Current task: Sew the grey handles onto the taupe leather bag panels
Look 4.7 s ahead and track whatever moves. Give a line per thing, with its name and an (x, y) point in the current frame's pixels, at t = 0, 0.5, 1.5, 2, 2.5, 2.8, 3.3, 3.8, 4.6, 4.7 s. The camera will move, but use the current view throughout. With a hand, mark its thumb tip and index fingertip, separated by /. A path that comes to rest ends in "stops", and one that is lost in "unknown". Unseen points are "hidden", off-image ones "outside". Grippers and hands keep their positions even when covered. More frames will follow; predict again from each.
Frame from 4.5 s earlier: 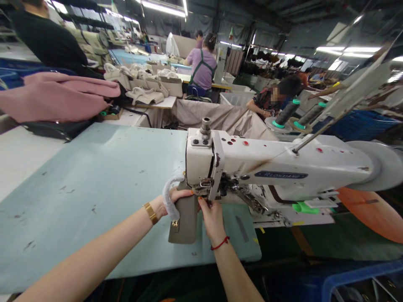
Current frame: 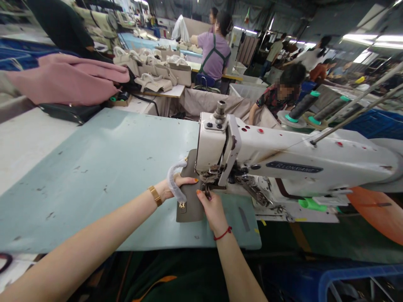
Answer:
taupe leather panel with grey handle: (190, 188) (189, 186) (194, 188) (196, 192) (198, 193) (198, 192) (194, 184) (191, 177) (190, 180) (191, 181)
small dark thread snips: (207, 195) (207, 193) (214, 196) (221, 190) (223, 190) (223, 189) (215, 195) (214, 197) (211, 201) (212, 201)
left hand: (197, 182)/(201, 178) (198, 179)/(200, 175) (198, 180)/(200, 176) (199, 184)/(196, 178) (201, 187)/(200, 182) (202, 185)/(200, 181) (201, 179)/(203, 172) (198, 171)/(199, 162) (196, 194)/(195, 206) (195, 194)/(195, 207)
right hand: (199, 192)/(196, 196) (199, 189)/(197, 196) (203, 194)/(204, 202) (212, 190)/(216, 200) (213, 189)/(216, 200) (213, 189)/(214, 199) (208, 191)/(213, 202) (203, 190)/(204, 195) (203, 198)/(200, 211) (204, 199)/(200, 209)

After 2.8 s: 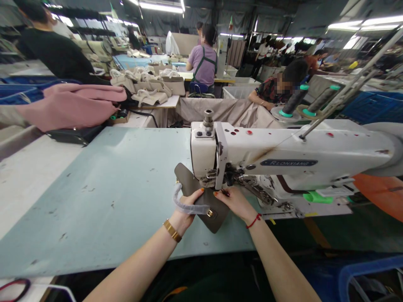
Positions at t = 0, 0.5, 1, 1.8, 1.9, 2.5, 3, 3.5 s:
taupe leather panel with grey handle: (200, 197) (196, 190) (192, 184) (192, 187) (192, 187) (192, 187) (190, 180) (189, 176)
small dark thread snips: (225, 192) (217, 198) (216, 201) (214, 205) (215, 205) (214, 203) (215, 198) (215, 220)
left hand: (204, 191)/(202, 187) (202, 184)/(204, 177) (199, 177)/(199, 167) (198, 199)/(200, 212) (198, 200)/(199, 213) (200, 201)/(203, 210) (199, 195)/(199, 207) (198, 188)/(194, 201)
right hand: (215, 192)/(218, 203) (210, 196)/(216, 206) (205, 195)/(207, 200) (205, 203)/(204, 216) (206, 204)/(204, 215) (206, 201)/(204, 212) (205, 195)/(204, 207) (207, 219)/(206, 228)

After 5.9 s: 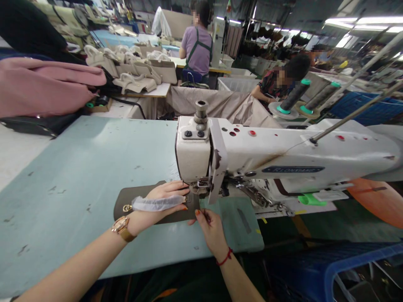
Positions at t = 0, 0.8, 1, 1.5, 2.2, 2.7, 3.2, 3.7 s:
taupe leather panel with grey handle: (157, 204) (155, 193) (156, 192) (164, 192) (156, 193) (154, 197) (164, 223) (162, 225)
small dark thread snips: (207, 217) hidden hidden hidden (210, 223) (209, 224) (212, 221) (192, 199)
left hand: (186, 207)/(190, 198) (187, 186)/(191, 179) unknown
right hand: (198, 211)/(193, 224) (196, 193)/(190, 204) (196, 192)/(190, 202) (195, 191)/(188, 199) (201, 219)/(198, 228) (202, 221)/(200, 229) (204, 219)/(203, 233) (186, 194)/(185, 207)

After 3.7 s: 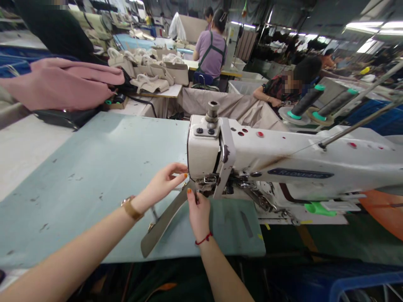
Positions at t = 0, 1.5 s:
taupe leather panel with grey handle: (166, 218) (191, 223)
small dark thread snips: (196, 197) (209, 213)
left hand: (187, 179)/(188, 174) (184, 197)/(181, 184)
right hand: (191, 191)/(189, 204) (199, 211)/(205, 225)

